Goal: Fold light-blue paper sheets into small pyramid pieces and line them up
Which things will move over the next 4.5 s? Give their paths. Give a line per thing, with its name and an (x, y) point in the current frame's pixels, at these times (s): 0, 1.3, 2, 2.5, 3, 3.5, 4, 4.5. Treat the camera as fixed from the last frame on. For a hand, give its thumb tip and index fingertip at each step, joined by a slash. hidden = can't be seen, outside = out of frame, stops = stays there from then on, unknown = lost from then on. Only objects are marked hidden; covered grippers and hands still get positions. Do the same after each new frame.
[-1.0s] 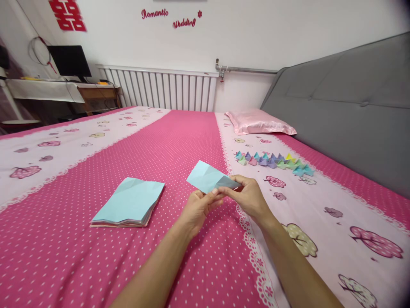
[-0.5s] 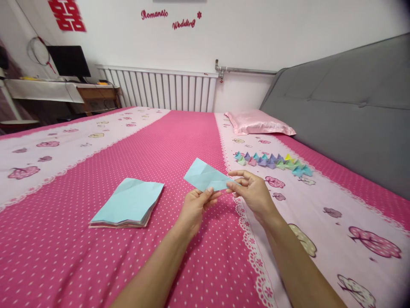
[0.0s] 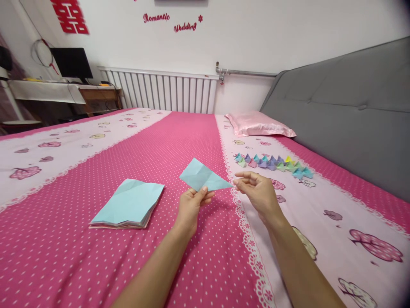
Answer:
light-blue folded paper: (202, 177) (216, 181) (218, 178) (209, 175) (212, 181) (226, 192) (224, 194) (222, 197)
left hand: (209, 187)/(210, 189) (212, 190)/(214, 181) (216, 189)/(205, 171) (206, 182)/(203, 185) (203, 181)/(203, 189) (214, 187)/(213, 196) (213, 186)/(215, 196) unknown
right hand: (233, 180)/(235, 175) (226, 193)/(220, 189) (224, 185)/(235, 180) (224, 186)/(227, 180) (232, 177)/(230, 174) (229, 181)/(223, 173) (217, 197)/(214, 183) (223, 192)/(218, 191)

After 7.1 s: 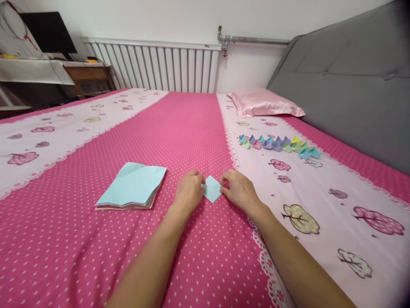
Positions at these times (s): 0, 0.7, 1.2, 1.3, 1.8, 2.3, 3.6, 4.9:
light-blue folded paper: (212, 189) (212, 188) (212, 188) (212, 188) (211, 188) (212, 187) (210, 188) (209, 175)
left hand: (202, 187)/(204, 185) (202, 192)/(208, 190) (201, 189)/(209, 191) (201, 189)/(207, 192) (201, 185)/(201, 183) (207, 187)/(206, 186) (194, 193)/(205, 187) (212, 180)/(211, 179)
right hand: (223, 189)/(220, 185) (222, 193)/(212, 186) (220, 195)/(213, 187) (219, 195)/(215, 188) (218, 187)/(218, 183) (213, 187)/(215, 185) (221, 188)/(211, 182) (218, 180)/(209, 175)

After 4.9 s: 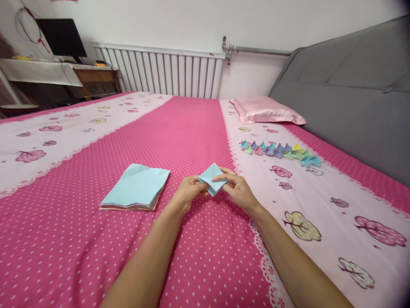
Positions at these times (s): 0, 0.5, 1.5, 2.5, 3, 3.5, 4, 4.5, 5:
light-blue folded paper: (213, 179) (217, 177) (216, 178) (223, 180) (217, 176) (212, 171) (209, 172) (212, 170) (209, 166)
left hand: (215, 184)/(215, 183) (219, 186)/(220, 184) (215, 180)/(216, 186) (215, 180)/(218, 184) (220, 184)/(219, 178) (216, 180)/(216, 175) (218, 179)/(216, 174) (219, 180)/(218, 181) (216, 177)/(212, 181)
right hand: (221, 184)/(212, 179) (217, 183)/(221, 178) (226, 174)/(226, 165) (221, 180)/(226, 166) (225, 170)/(225, 164) (224, 174)/(219, 168) (220, 178)/(214, 173) (223, 174)/(219, 172) (226, 173)/(222, 173)

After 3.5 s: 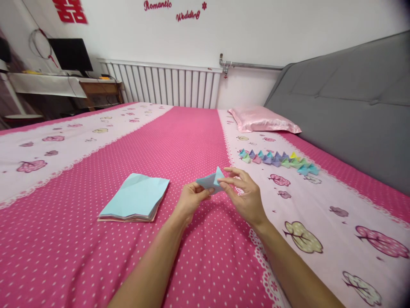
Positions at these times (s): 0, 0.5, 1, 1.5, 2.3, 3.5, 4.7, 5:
light-blue folded paper: (212, 181) (209, 182) (212, 180) (209, 176) (217, 179) (221, 183) (229, 198) (227, 196)
left hand: (216, 190)/(216, 184) (218, 189)/(216, 184) (219, 190)/(218, 191) (216, 187)/(212, 191) (216, 185)/(217, 189) (224, 191)/(227, 190) (225, 195)/(228, 198) (223, 191)/(223, 191)
right hand: (223, 184)/(219, 178) (220, 188)/(214, 183) (222, 184)/(218, 181) (225, 183)/(221, 183) (220, 185)/(220, 184) (219, 188)/(214, 177) (226, 183)/(224, 186) (232, 178)/(232, 187)

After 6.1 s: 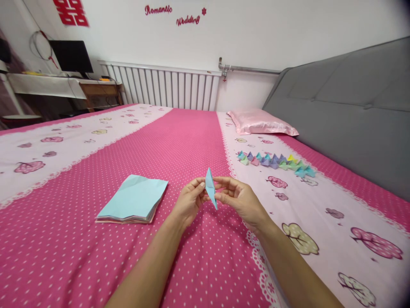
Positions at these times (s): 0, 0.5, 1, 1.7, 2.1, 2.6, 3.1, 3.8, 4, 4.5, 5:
light-blue folded paper: (210, 187) (211, 187) (216, 189) (222, 196) (214, 190) (211, 186) (221, 195) (221, 194) (226, 191) (219, 200) (214, 192)
left hand: (208, 182)/(209, 181) (208, 183)/(208, 181) (211, 185)/(213, 183) (220, 188)/(230, 187) (218, 190)/(221, 189) (221, 192)/(223, 184) (230, 202)/(232, 206) (232, 206)/(231, 209) (230, 206)/(229, 206) (225, 194)/(223, 204) (217, 189)/(217, 199)
right hand: (216, 195)/(213, 179) (217, 195)/(212, 182) (217, 191)/(215, 176) (227, 188)/(218, 185) (224, 192)/(210, 183) (221, 187)/(216, 178) (223, 185)/(223, 190) (224, 183)/(224, 188) (228, 180)/(227, 185) (218, 188)/(218, 192) (217, 190)/(221, 194)

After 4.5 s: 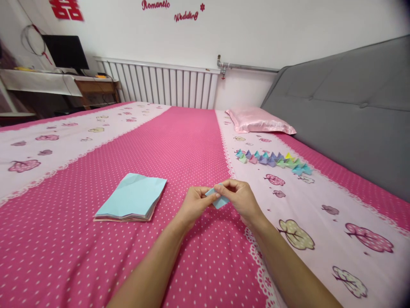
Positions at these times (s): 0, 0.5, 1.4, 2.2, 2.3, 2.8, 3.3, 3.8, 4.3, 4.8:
light-blue folded paper: (218, 198) (213, 190) (210, 191) (217, 191) (217, 191) (223, 190) (221, 191) (218, 196) (219, 196) (222, 196)
left hand: (223, 192)/(221, 202) (215, 187)/(215, 197) (211, 184)/(210, 192) (215, 188)/(219, 188) (215, 190)/(220, 188) (222, 190)/(229, 186) (220, 189)/(221, 190) (220, 196)/(217, 200) (219, 198)/(220, 202) (218, 202)/(224, 202)
right hand: (217, 185)/(216, 190) (216, 188)/(219, 192) (216, 205)/(207, 190) (217, 191)/(215, 190) (218, 190)/(216, 190) (219, 187)/(221, 188) (218, 188)/(222, 189) (215, 191)/(217, 195) (218, 193)/(216, 196) (221, 191)/(220, 193)

